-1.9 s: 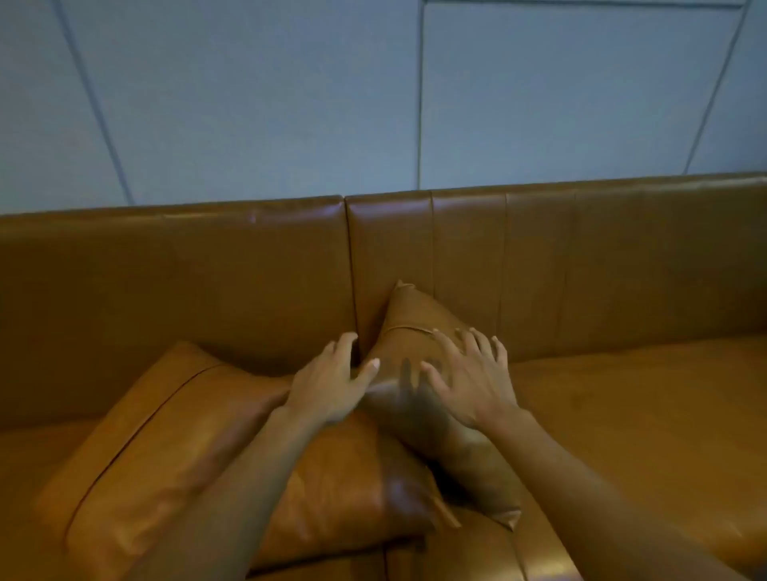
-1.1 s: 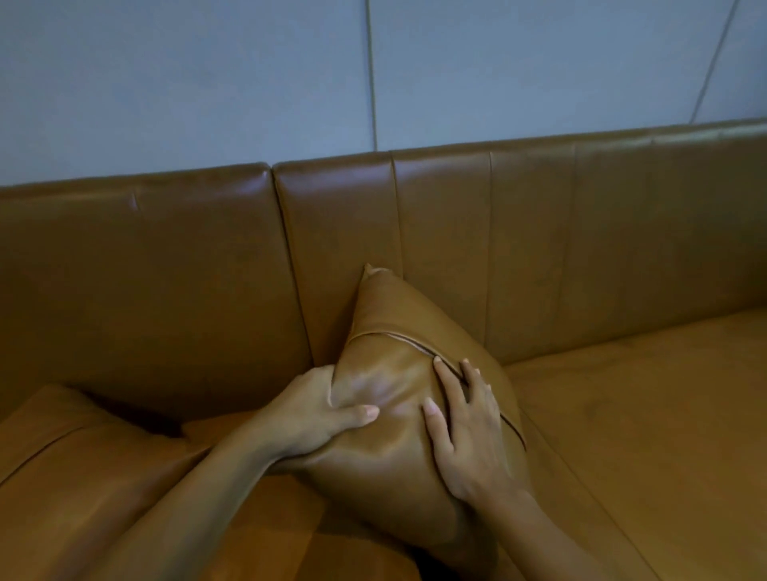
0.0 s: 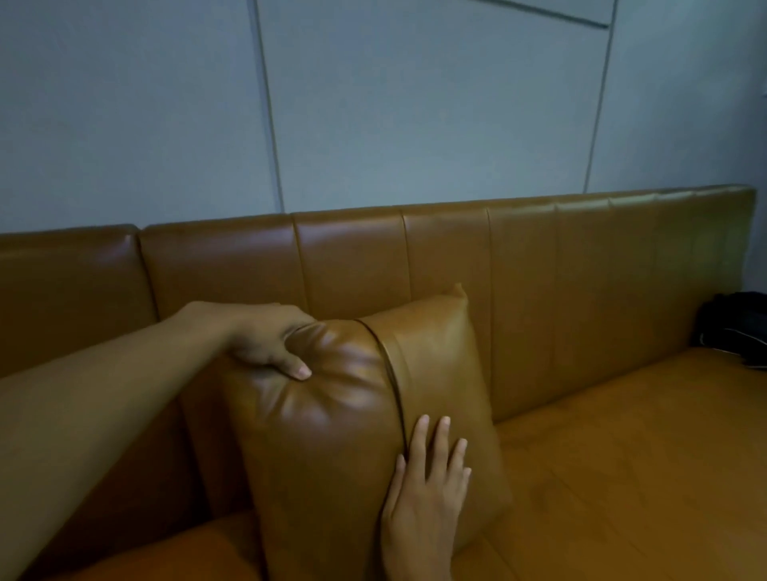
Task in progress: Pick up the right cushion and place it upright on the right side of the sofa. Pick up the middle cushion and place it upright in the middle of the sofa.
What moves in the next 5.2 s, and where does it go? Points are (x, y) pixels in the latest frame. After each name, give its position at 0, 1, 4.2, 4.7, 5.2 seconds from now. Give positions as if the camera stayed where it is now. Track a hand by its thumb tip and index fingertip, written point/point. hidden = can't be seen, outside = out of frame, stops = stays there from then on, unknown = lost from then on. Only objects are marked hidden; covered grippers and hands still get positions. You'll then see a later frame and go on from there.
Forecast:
olive-brown leather cushion: (366, 437) (372, 427) (393, 408) stops
tan leather cushion with center band: (174, 561) (174, 561) outside outside outside
left hand: (313, 378)/(330, 350) (308, 368)/(327, 323) outside outside outside
right hand: (404, 444)/(416, 427) (377, 421)/(397, 381) unknown

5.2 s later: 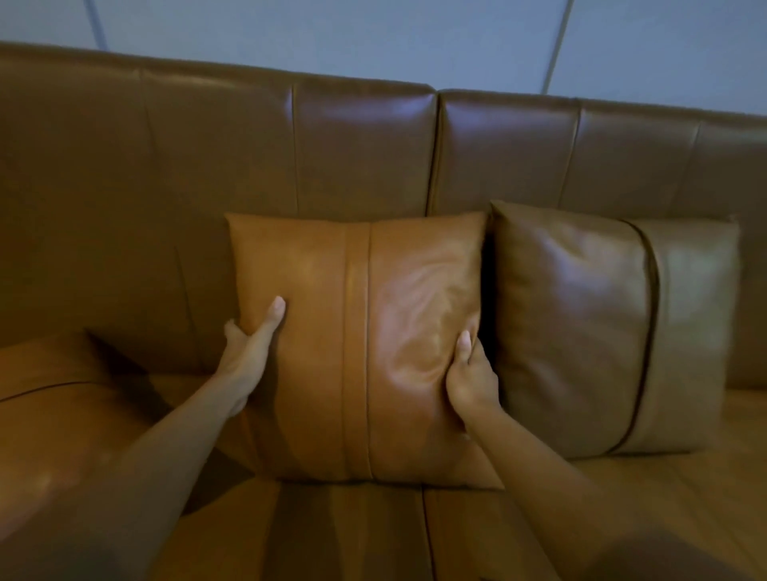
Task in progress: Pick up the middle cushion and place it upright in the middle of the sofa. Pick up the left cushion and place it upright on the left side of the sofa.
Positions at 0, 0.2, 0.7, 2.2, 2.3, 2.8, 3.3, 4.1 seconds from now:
tan leather cushion with center band: (362, 350) (370, 346) (370, 322) (335, 328) (321, 334) (228, 360) stops
tan leather cushion with flap seam: (62, 425) (62, 425) (62, 425) (62, 425) (62, 425) (62, 425) outside outside
left hand: (284, 296)/(240, 313) (296, 298)/(265, 306) (298, 288)/(266, 283) (201, 293)/(167, 279) (147, 299)/(116, 280) outside outside outside
right hand: (468, 330)/(466, 326) (479, 335)/(474, 332) (477, 322)/(480, 305) (358, 315)/(398, 290) (317, 315)/(351, 284) (146, 337)/(186, 295) outside/(62, 389) (7, 434)/(116, 390)

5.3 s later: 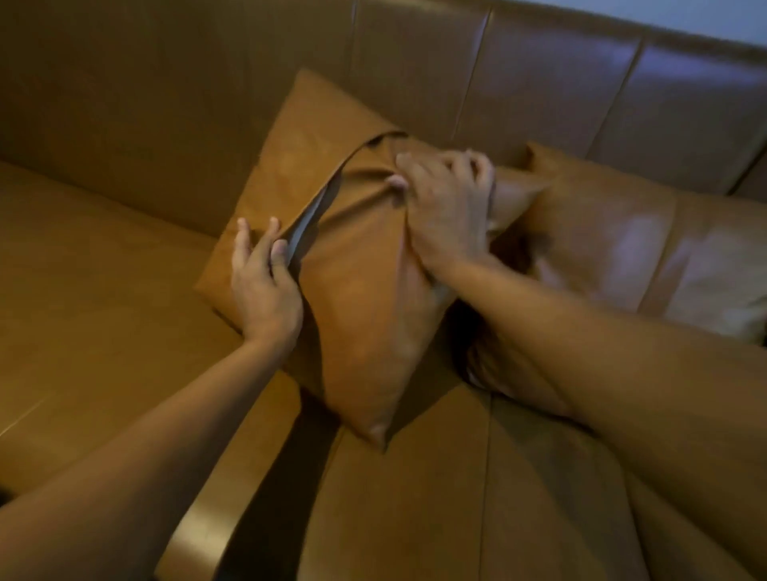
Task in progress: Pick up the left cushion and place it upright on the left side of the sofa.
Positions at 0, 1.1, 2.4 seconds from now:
tan leather cushion with flap seam: (354, 246) (403, 237) (408, 232)
left hand: (276, 238)/(272, 219) (423, 311)/(363, 239) (422, 312)/(365, 238)
right hand: (397, 172)/(395, 162) (437, 182)/(437, 153) (431, 204)/(442, 165)

